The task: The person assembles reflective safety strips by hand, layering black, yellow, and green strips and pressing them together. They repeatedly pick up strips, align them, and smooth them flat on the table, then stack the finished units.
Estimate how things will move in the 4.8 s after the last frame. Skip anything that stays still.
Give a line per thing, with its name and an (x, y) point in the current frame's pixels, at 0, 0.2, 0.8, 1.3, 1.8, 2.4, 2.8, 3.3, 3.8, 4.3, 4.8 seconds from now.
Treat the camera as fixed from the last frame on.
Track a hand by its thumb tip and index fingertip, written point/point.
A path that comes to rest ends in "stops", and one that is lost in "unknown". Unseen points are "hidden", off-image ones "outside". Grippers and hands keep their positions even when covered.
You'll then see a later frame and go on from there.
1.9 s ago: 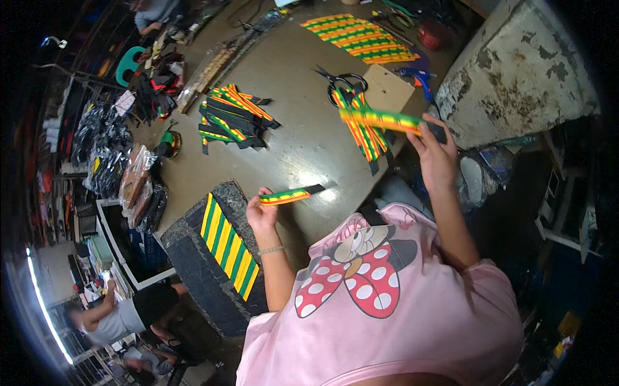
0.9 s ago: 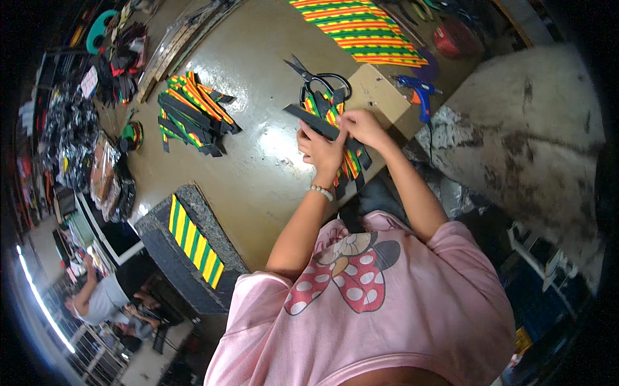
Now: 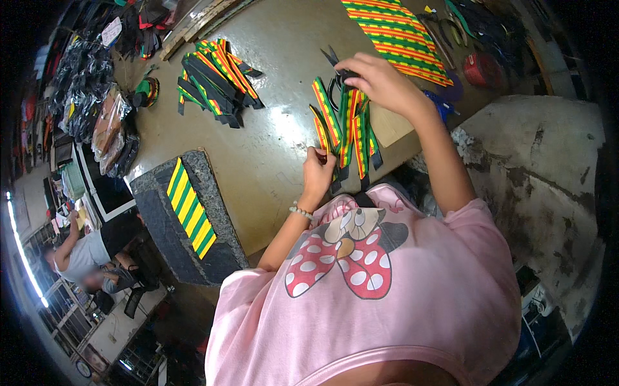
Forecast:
small bundle of striped strips: (348, 130) (349, 132) (348, 140) (346, 125) (337, 133) (333, 129) (332, 120) (336, 116) (316, 158) (324, 118) (321, 45)
left hand: (330, 153)/(323, 156) (333, 152)/(325, 153) (377, 161)/(360, 130) (371, 152)/(360, 127) (338, 161)/(325, 143) (347, 144)/(308, 131) (342, 138)/(314, 123) (351, 128)/(330, 131) (325, 156)/(326, 153) (316, 150)/(302, 135) (206, 112)/(193, 114)
right hand: (349, 81)/(340, 66) (405, 89)/(405, 70) (376, 88)/(365, 72) (382, 49)/(375, 44) (391, 142)/(386, 125) (359, 111)/(367, 98) (369, 116)/(359, 114) (353, 128)/(362, 116) (330, 158)/(334, 155) (317, 104)/(316, 108) (319, 45)/(326, 34)

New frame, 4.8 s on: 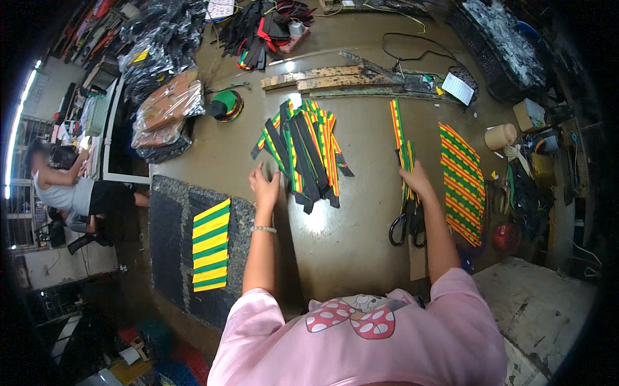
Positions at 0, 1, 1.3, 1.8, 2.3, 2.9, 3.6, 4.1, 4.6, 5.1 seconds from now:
small bundle of striped strips: (406, 174) (395, 131) stops
large pile of black and striped strips: (303, 152) (312, 151) stops
yellow and green striped sheet: (211, 245) (211, 245) (211, 245) (207, 253) (221, 184) (257, 185) stops
worn black mat: (201, 251) (201, 251) (201, 251) (216, 243) (222, 243) (221, 260) (393, 305) outside outside (375, 353)
left hand: (276, 171)/(261, 162) (289, 177)/(284, 169) (240, 271)/(238, 265) (220, 323)/(230, 320) (215, 322)/(232, 321) (222, 326)/(235, 327) (249, 315)/(263, 316) (361, 340)/(361, 330) (313, 317)/(309, 309) (245, 294)/(242, 287)
right hand: (401, 168)/(410, 159) (345, 143)/(356, 136) (259, 197)/(252, 189) (218, 219)/(220, 212) (265, 130)/(271, 123) (243, 232)/(260, 234) outside/(440, 378) outside outside (366, 351)/(360, 346)

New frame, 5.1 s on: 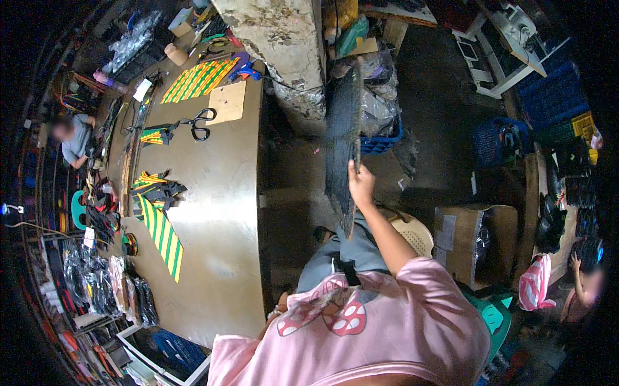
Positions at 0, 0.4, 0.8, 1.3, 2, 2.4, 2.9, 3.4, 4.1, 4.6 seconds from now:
worn black mat: (344, 150) (332, 128) (328, 127) (325, 116) (338, 116) (338, 116) (338, 116) hidden hidden hidden
brown cardboard box: (362, 47) (362, 47) (362, 47) (362, 47) (362, 47) (357, 42) (355, 45) (365, 150) (185, 116) (185, 116)
plastic bag of green strips: (351, 36) (351, 36) (351, 36) (351, 36) (351, 36) (367, 52) (364, 127) (289, 265) (328, 324) (344, 333)
plastic bag of yellow strips: (339, 15) (339, 15) (339, 15) (339, 15) (339, 15) (345, 27) (335, 94) hidden hidden hidden
left hand: (296, 296)/(294, 297) (286, 317)/(286, 320) (289, 298)/(290, 298) (290, 287)/(288, 286) (363, 41)/(338, 21) (360, 66)/(346, 40) (349, 140)/(340, 118) (279, 293)/(270, 279) (339, 344)/(333, 339) (355, 352)/(350, 348)
right hand: (349, 162)/(351, 172) (329, 129)/(336, 131) (325, 161)/(331, 164) (312, 154)/(328, 156) (355, 55)/(356, 49) (361, 52)/(363, 55) (381, 44)/(377, 49) (411, 127)/(398, 134) (219, 168)/(225, 166) (342, 227)/(339, 227)

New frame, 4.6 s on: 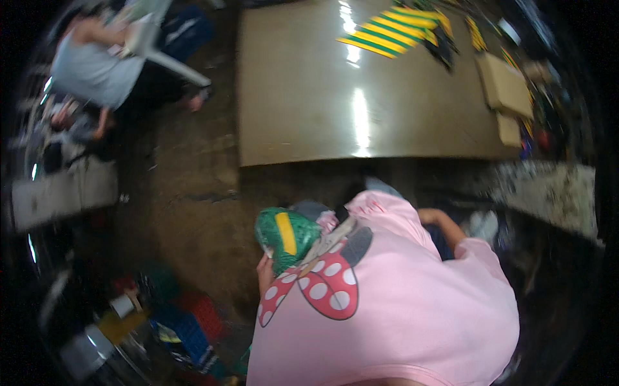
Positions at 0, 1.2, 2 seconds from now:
plastic bag of green strips: (286, 236) (221, 143) (247, 104)
plastic bag of yellow strips: hidden (189, 172) (186, 119)
left hand: (271, 256)/(271, 248) (204, 184)/(201, 175) (198, 132)/(198, 123)
right hand: (407, 225)/(401, 219) (218, 132)/(217, 142) (243, 93)/(247, 99)

